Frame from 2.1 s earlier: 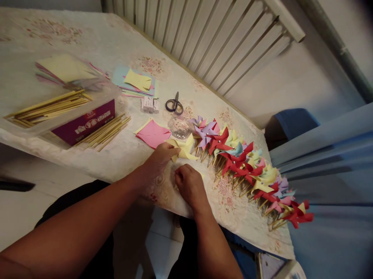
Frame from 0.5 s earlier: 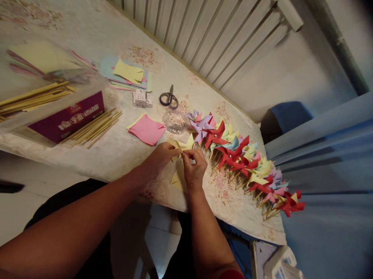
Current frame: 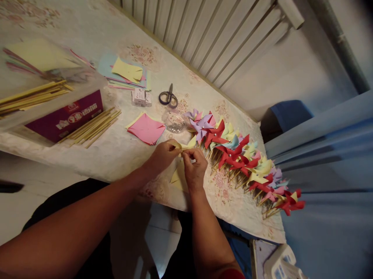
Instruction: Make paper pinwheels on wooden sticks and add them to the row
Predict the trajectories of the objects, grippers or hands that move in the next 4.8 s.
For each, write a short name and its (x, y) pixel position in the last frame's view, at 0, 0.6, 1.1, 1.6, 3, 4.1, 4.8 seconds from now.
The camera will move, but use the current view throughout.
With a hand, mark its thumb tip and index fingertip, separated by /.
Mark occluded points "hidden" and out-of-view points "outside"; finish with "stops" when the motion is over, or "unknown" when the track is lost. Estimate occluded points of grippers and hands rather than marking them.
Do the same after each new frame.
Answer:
right hand: (185, 152)/(183, 157) (185, 152)/(183, 157) (184, 152)/(181, 157) (183, 152)/(181, 157) (182, 152)/(180, 157) (180, 150)/(186, 147) (179, 151)/(179, 151)

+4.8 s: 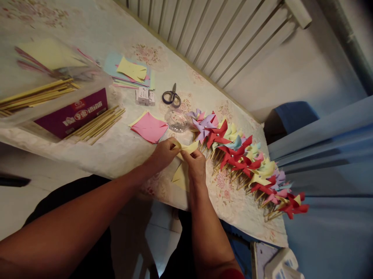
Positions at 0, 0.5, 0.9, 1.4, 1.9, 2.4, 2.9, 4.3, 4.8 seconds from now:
folded yellow paper pinwheel: (185, 150) (185, 150) (184, 151) (184, 152) (184, 151) (182, 149) (153, 165) (105, 230) (103, 232)
left hand: (180, 149)/(178, 151) (180, 149)/(178, 151) (180, 149)/(178, 151) (181, 152)/(178, 152) (185, 153)/(182, 151) (181, 147)/(179, 145) (156, 165)/(153, 164) (104, 232)/(112, 217) (104, 234)/(114, 217)
right hand: (181, 150)/(181, 150) (182, 151)/(181, 148) (181, 151)/(181, 149) (182, 152)/(182, 149) (182, 152)/(180, 149) (202, 160)/(199, 161) (207, 196)/(203, 193) (201, 203)/(196, 200) (183, 202)/(190, 186)

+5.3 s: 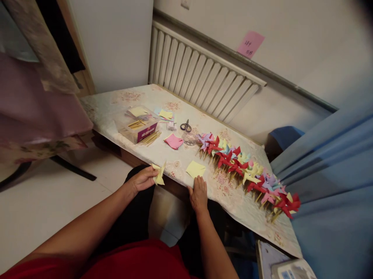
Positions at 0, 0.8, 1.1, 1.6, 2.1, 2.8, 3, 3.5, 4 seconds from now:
folded yellow paper pinwheel: (159, 174) (159, 174) (160, 174) (159, 174) (161, 173) (168, 175) (166, 174) stops
left hand: (160, 173)/(162, 171) (161, 174)/(163, 171) (162, 173)/(163, 171) (162, 174)/(162, 170) (163, 175)/(165, 172) (169, 176)/(170, 171) (167, 176)/(168, 171) (166, 175)/(167, 171) (165, 174)/(165, 170)
right hand: (191, 186)/(194, 178) (184, 178)/(191, 169) (184, 177)/(192, 168) (184, 180)/(193, 169) (183, 184)/(193, 173) (185, 187)/(193, 175) (185, 187)/(192, 175) (185, 188)/(192, 176) (186, 180)/(193, 169)

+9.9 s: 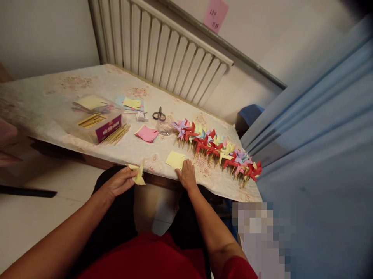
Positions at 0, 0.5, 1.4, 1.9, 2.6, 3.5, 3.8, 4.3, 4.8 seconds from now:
right hand: (177, 169)/(185, 160) (163, 164)/(170, 155) (162, 168)/(169, 158) (161, 163)/(168, 153) (157, 175)/(164, 161) (169, 176)/(176, 164) (170, 183)/(177, 170) (173, 166)/(177, 157) (174, 168)/(180, 160)

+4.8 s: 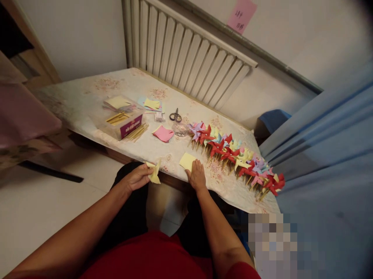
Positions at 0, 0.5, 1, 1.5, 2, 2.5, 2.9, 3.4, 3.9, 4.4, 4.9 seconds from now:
folded yellow paper pinwheel: (154, 172) (149, 173) (141, 172) (141, 173) (141, 172) (153, 173) stops
thin wooden stick: hidden hidden hidden (136, 137) (153, 142) (187, 159) (196, 167) (196, 169) stops
left hand: (155, 171)/(158, 169) (149, 171)/(152, 169) (142, 170)/(143, 170) (141, 172)/(141, 170) (142, 170)/(145, 170) (154, 171)/(155, 168) stops
right hand: (187, 170)/(193, 162) (179, 160)/(176, 161) (142, 146)/(140, 147) (134, 143)/(133, 145) (155, 137)/(155, 138) (188, 156)/(187, 156) (196, 165)/(195, 162) (195, 164)/(196, 170) (198, 166)/(196, 168) (198, 165)/(198, 172) (198, 166)/(196, 166)

